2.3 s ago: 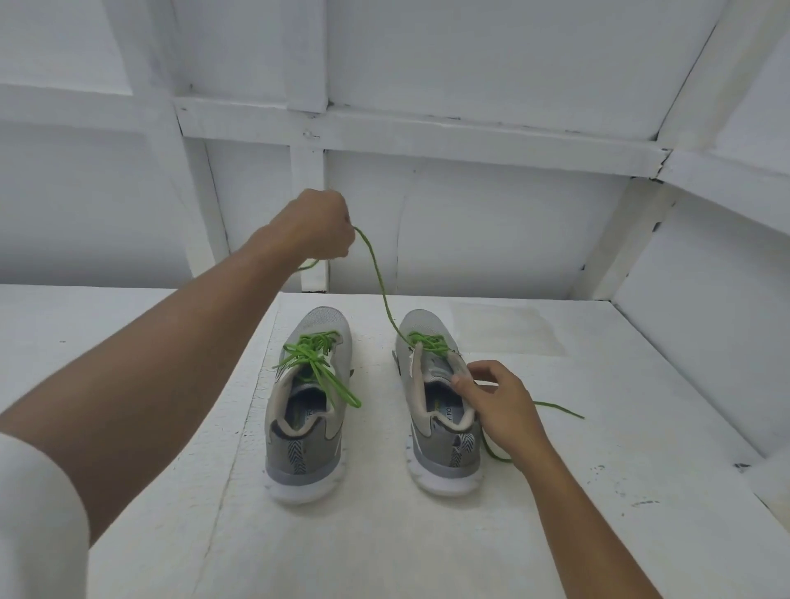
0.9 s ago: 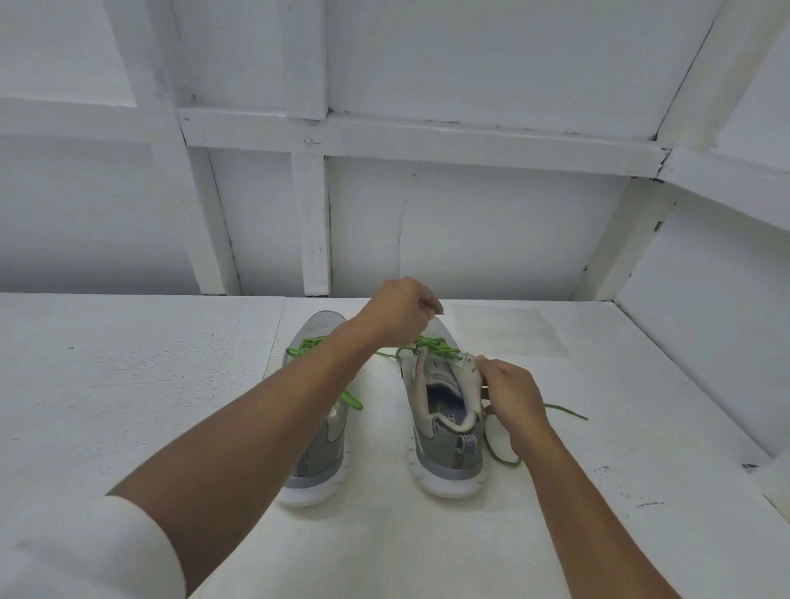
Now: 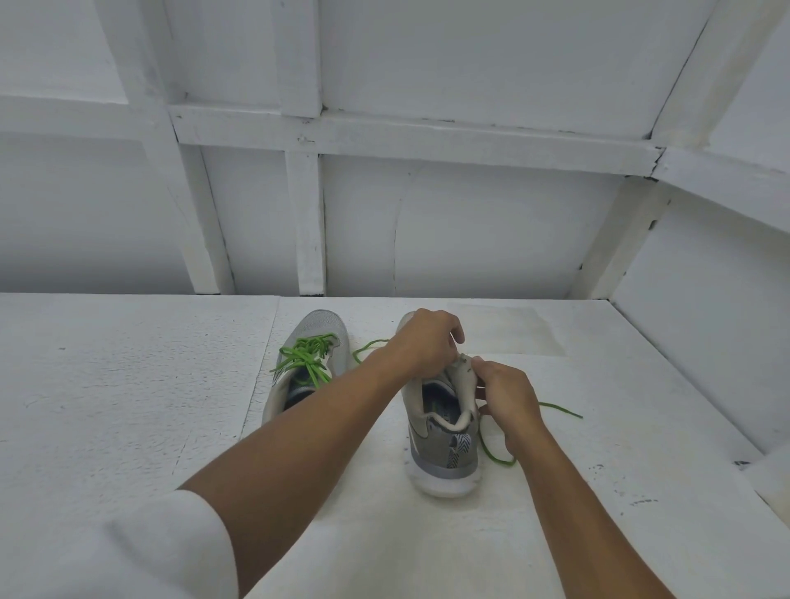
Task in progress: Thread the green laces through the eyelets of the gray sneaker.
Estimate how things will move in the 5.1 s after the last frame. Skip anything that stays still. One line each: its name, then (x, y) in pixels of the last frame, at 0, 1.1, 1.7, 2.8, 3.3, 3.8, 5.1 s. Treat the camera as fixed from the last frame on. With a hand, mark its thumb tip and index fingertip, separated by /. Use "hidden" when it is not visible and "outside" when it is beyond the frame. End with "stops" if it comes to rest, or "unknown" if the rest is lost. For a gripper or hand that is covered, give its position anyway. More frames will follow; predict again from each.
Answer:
green shoelace: (462, 356) (447, 349) (454, 350) (497, 403) (457, 349) (456, 349) (467, 356)
left hand: (451, 344)/(459, 337) (456, 345)/(439, 322) (418, 363)/(408, 367) (473, 350)/(474, 341) (499, 260)/(500, 244) (513, 286)/(524, 281) (418, 352)/(413, 355)
right hand: (479, 357)/(462, 377) (475, 356)/(461, 362) (578, 267)/(586, 260) (499, 346)/(507, 364) (492, 321)/(499, 309) (536, 270)/(524, 274) (489, 334)/(479, 338)

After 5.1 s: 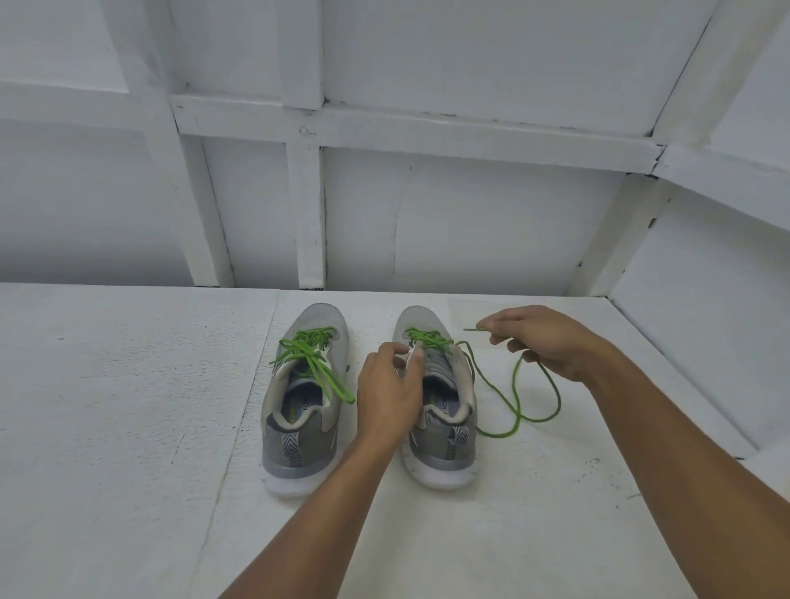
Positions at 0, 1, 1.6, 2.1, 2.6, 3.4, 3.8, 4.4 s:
green shoelace: (467, 350) (435, 339) (428, 343) (417, 338) (417, 339) (423, 338) (434, 340) (463, 345)
left hand: (418, 345)/(412, 348) (395, 356)/(407, 354) (395, 358)/(411, 357) (391, 355)/(410, 361) (364, 322)/(377, 323) (346, 286)/(349, 293) (425, 299)/(438, 301) (452, 344)/(457, 337)
right hand: (489, 328)/(478, 332) (425, 341)/(414, 340) (413, 347)/(406, 346) (416, 339)/(400, 324) (424, 348)/(424, 312) (456, 369)/(478, 345) (459, 347)/(461, 371) (476, 353)/(463, 374)

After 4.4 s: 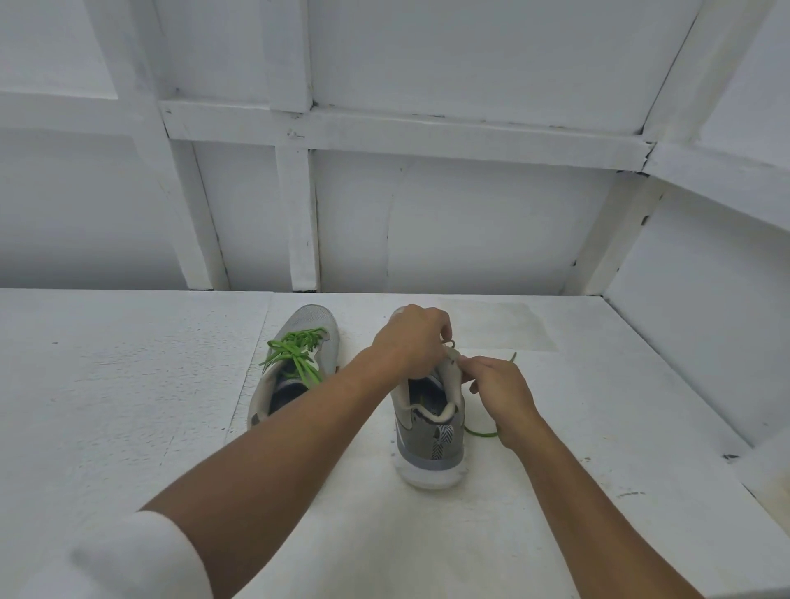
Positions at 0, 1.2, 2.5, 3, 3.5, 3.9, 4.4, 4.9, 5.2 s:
green shoelace: (451, 345) (446, 345) (478, 356) (450, 343) (487, 319) (468, 364) (429, 340) (407, 340) (403, 340)
left hand: (440, 344)/(446, 336) (422, 355)/(432, 327) (459, 350)/(446, 344) (483, 280)/(473, 298) (494, 313)/(477, 334) (451, 344)/(454, 348) (403, 351)/(394, 351) (386, 372)/(403, 370) (388, 372)/(404, 370)
right hand: (464, 353)/(451, 374) (486, 347)/(476, 352) (505, 372)/(498, 377) (505, 343)/(484, 333) (505, 253)/(490, 264) (500, 248)/(487, 249) (429, 320)/(426, 326) (415, 350)/(408, 352) (411, 351)/(403, 352)

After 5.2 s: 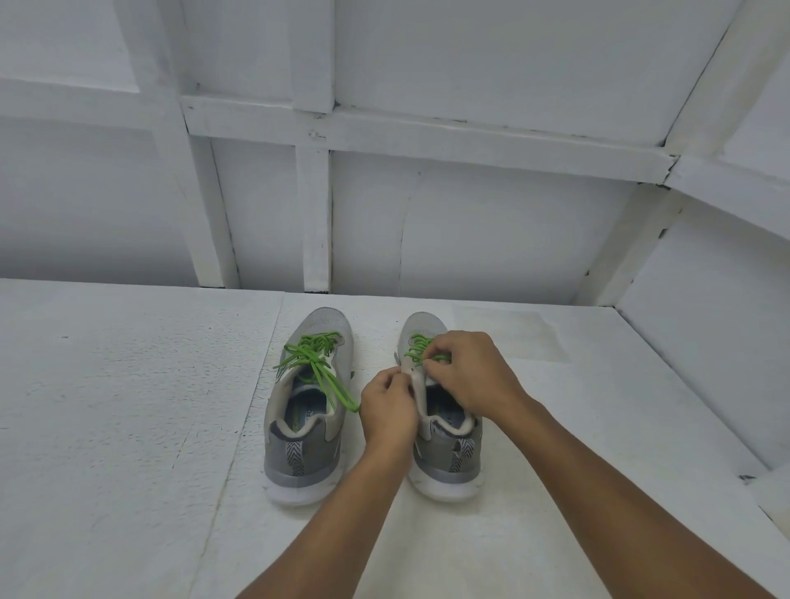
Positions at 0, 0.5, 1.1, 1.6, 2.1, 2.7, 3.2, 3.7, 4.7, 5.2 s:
green shoelace: (422, 348) (419, 347) (436, 353) (441, 355) (437, 352) (441, 352) (440, 353) (436, 352) (441, 346) (441, 346)
left hand: (406, 380)/(422, 379) (404, 374)/(418, 372) (352, 314)/(368, 317) (393, 365)/(382, 380) (316, 346)/(311, 347) (399, 362)/(393, 373) (424, 351)/(404, 358) (429, 361)/(408, 345) (434, 363)/(427, 364) (428, 367)/(421, 359)
right hand: (430, 360)/(421, 361) (417, 360)/(413, 362) (448, 376)/(472, 335) (461, 376)/(486, 358) (461, 372)/(481, 368) (479, 366)/(469, 364) (456, 363)/(460, 359) (456, 360)/(457, 361) (441, 383)/(455, 357) (455, 365)/(457, 363)

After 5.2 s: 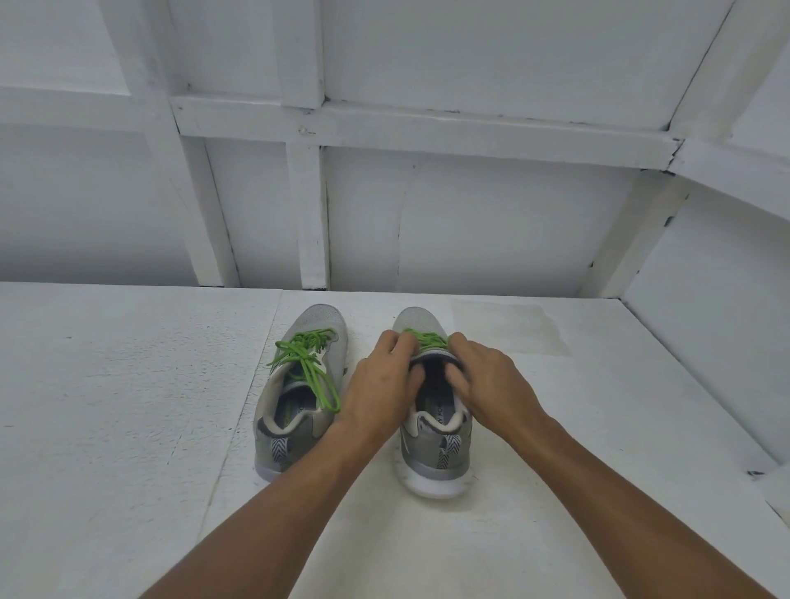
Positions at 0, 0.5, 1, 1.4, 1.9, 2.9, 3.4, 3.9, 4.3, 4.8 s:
left hand: (418, 362)/(411, 354) (418, 364)/(408, 342) (394, 332)/(404, 369) (398, 302)/(405, 314) (451, 302)/(452, 308) (420, 330)/(406, 336) (407, 327)/(404, 331) (410, 330)/(407, 339) (411, 330)/(407, 342) (402, 334)/(401, 345)
right hand: (445, 359)/(448, 358) (439, 363)/(455, 357) (458, 348)/(458, 356) (471, 335)/(462, 335) (422, 318)/(417, 324) (414, 315)/(421, 329) (424, 327)/(417, 342) (412, 334)/(426, 325) (425, 332)/(420, 329) (440, 327)/(445, 338)

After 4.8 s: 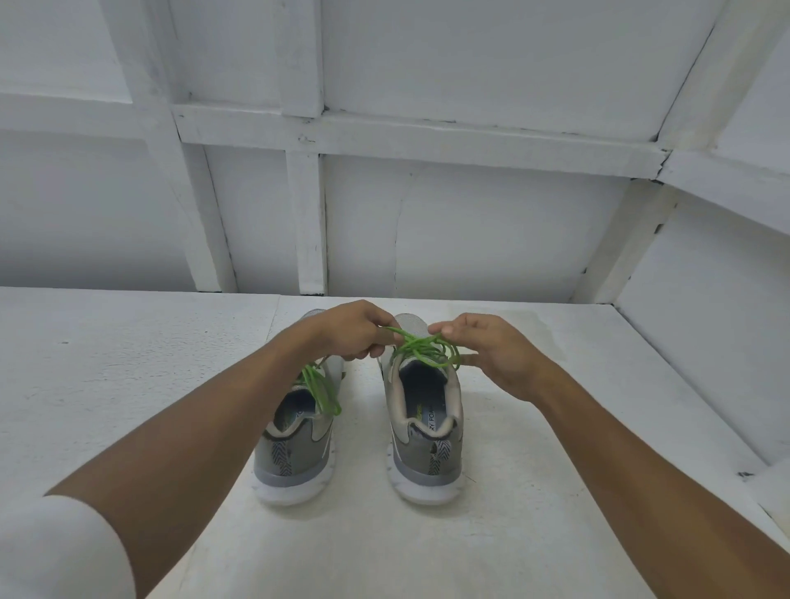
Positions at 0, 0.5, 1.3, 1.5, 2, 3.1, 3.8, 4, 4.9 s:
green shoelace: (426, 348) (417, 344) (420, 347) (421, 350) (424, 350) (418, 353) (412, 351) (410, 351) (433, 346)
left hand: (400, 338)/(399, 349) (405, 339)/(403, 346) (385, 324)/(373, 344) (382, 322)/(376, 328) (391, 332)/(378, 369) (372, 343)/(363, 345) (376, 344)/(364, 345) (386, 320)/(380, 329) (420, 346)/(417, 349)
right hand: (438, 331)/(442, 342) (419, 365)/(422, 355) (524, 319)/(519, 336) (493, 359)/(492, 369) (471, 336)/(467, 329) (467, 375)/(461, 380) (435, 336)/(428, 334) (421, 341)/(414, 337) (429, 329)/(424, 338)

